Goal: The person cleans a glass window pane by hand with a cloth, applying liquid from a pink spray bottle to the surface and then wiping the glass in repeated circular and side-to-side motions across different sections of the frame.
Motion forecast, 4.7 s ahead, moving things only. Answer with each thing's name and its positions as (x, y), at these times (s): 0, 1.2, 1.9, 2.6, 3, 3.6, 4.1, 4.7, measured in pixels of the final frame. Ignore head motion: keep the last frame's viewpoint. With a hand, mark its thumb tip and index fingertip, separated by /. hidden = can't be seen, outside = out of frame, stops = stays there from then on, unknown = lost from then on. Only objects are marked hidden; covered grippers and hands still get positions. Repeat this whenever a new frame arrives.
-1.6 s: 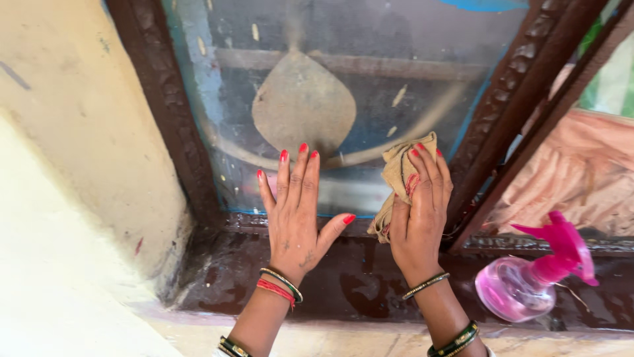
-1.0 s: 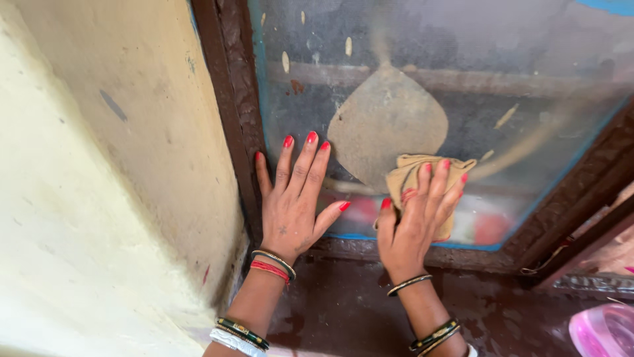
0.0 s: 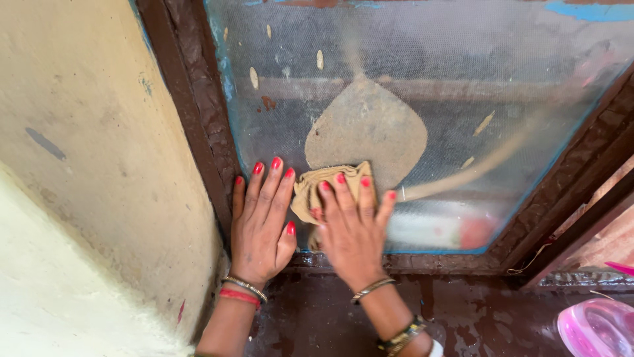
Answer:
tan cleaning cloth: (335, 198) (303, 225) (326, 235) (356, 239) (379, 235) (445, 251) (459, 249) (514, 185)
left hand: (291, 224)/(287, 172) (276, 244)/(256, 185) (291, 267)/(269, 220) (315, 267)/(292, 219) (376, 263)/(355, 214) (426, 263)/(408, 214) (442, 263)/(426, 215) (459, 233)/(453, 182)
right hand: (325, 220)/(331, 186) (287, 254)/(268, 231) (323, 252)/(296, 235) (357, 258)/(328, 240) (368, 264)/(350, 241) (438, 278)/(434, 259) (453, 268)/(455, 248) (503, 207)/(527, 187)

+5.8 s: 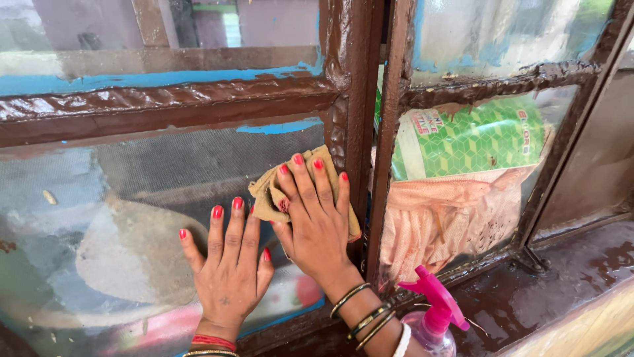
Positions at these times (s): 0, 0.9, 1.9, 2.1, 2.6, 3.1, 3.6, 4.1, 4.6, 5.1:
tan cleaning cloth: (305, 193) (300, 190) (293, 144) (246, 127) (217, 129) (216, 143) (201, 135) (108, 134) (48, 137) (79, 146)
left hand: (264, 249)/(252, 210) (241, 205)/(223, 154) (209, 144)/(168, 71) (195, 142)/(157, 72) (89, 173)/(38, 98) (74, 162)/(22, 91) (12, 170)/outside outside outside outside
right hand: (275, 215)/(284, 171) (271, 199)/(281, 155) (257, 143)/(275, 99) (209, 137)/(209, 91) (177, 124)/(186, 80) (172, 135)/(183, 81) (156, 138)/(166, 94) (53, 137)/(49, 81) outside (30, 167)/(3, 99)

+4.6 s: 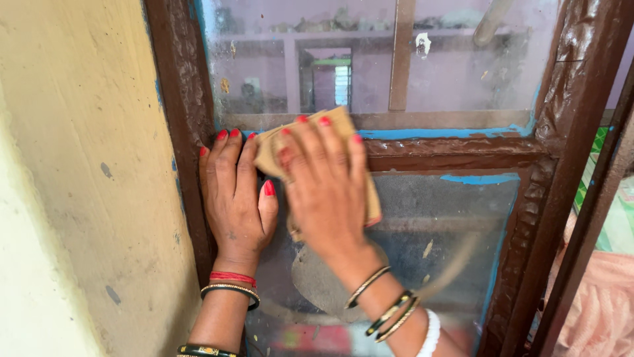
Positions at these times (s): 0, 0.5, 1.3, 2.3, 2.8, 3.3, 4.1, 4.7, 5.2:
tan cleaning cloth: (321, 171) (339, 179) (412, 174) (464, 192) (503, 182) (514, 140) (437, 92) (405, 120) (405, 126)
left hand: (269, 181)/(251, 139) (278, 175)/(266, 134) (378, 187)/(331, 129) (453, 204)/(403, 141) (481, 195)/(429, 128) (486, 169)/(436, 102) (404, 144)/(364, 85) (370, 142)/(328, 83) (320, 131)/(306, 76)
right hand: (289, 176)/(289, 138) (305, 189)/(309, 144) (381, 171)/(392, 130) (426, 188)/(444, 147) (479, 177)/(492, 135) (483, 144)/(513, 98) (397, 115)/(412, 53) (368, 145)/(374, 83) (362, 131)/(384, 73)

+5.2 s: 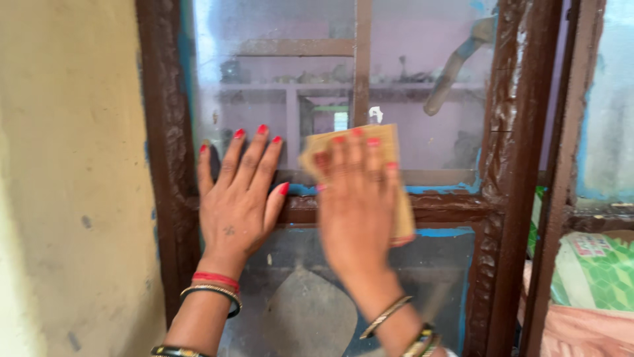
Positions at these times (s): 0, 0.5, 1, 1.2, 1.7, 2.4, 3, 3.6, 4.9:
tan cleaning cloth: (360, 183) (365, 177) (326, 152) (290, 165) (318, 128) (303, 118) (295, 96) (301, 92) (338, 115)
left hand: (286, 185)/(274, 140) (258, 178)/(227, 136) (227, 170)/(218, 138) (228, 170)/(216, 134) (225, 127)/(211, 92) (252, 119)/(217, 70) (239, 69)/(205, 32) (222, 67)/(181, 18) (292, 119)/(259, 72)
right hand: (323, 186)/(340, 139) (330, 172)/(352, 124) (289, 153)/(303, 104) (257, 166)/(264, 119) (282, 132)/(293, 81) (272, 119)/(281, 68) (262, 100)/(270, 47) (268, 90)/(280, 38) (301, 125)/(311, 72)

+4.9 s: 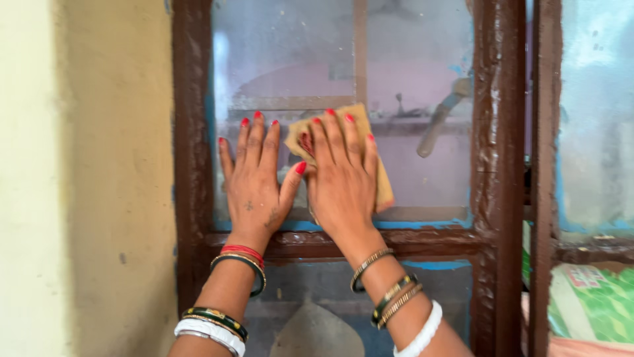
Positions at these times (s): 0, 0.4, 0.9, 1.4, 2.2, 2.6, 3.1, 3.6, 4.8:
tan cleaning cloth: (342, 159) (417, 138) (431, 123) (451, 137) (579, 155) (552, 199) (560, 184) (629, 175) outside
left hand: (301, 163)/(273, 124) (336, 173)/(303, 127) (386, 165)/(353, 122) (429, 167)/(394, 126) (516, 188)/(481, 138) (539, 210)/(498, 169) (554, 192)/(515, 144) (601, 161)/(554, 112) outside/(584, 132)
right hand: (309, 167)/(318, 123) (392, 133)/(408, 95) (401, 117)/(415, 80) (423, 135)/(426, 99) (545, 159)/(564, 109) (514, 197)/(537, 150) (532, 181)/(555, 141) (596, 164)/(628, 130) outside

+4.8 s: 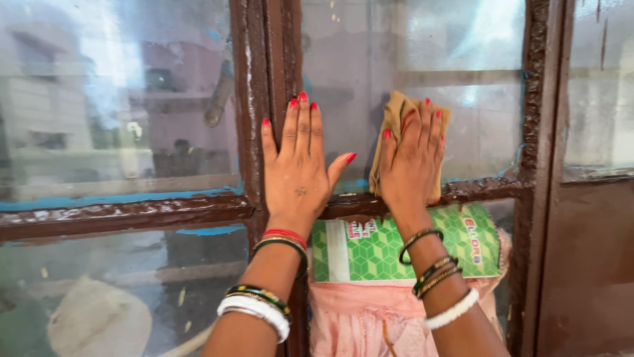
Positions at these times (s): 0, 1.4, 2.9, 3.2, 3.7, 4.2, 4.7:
tan cleaning cloth: (409, 147) (408, 153) (478, 124) (503, 152) (521, 128) (509, 99) (455, 100)
left hand: (352, 154)/(311, 103) (344, 154)/(321, 115) (422, 150)/(412, 107) (424, 150)/(416, 108) (422, 151)/(415, 111) (415, 153)/(411, 111) (364, 132)/(359, 89)
right hand: (387, 134)/(414, 109) (377, 146)/(396, 108) (451, 121)/(470, 84) (473, 145)/(496, 113) (494, 123)/(511, 92) (484, 91)/(504, 57) (431, 104)/(443, 67)

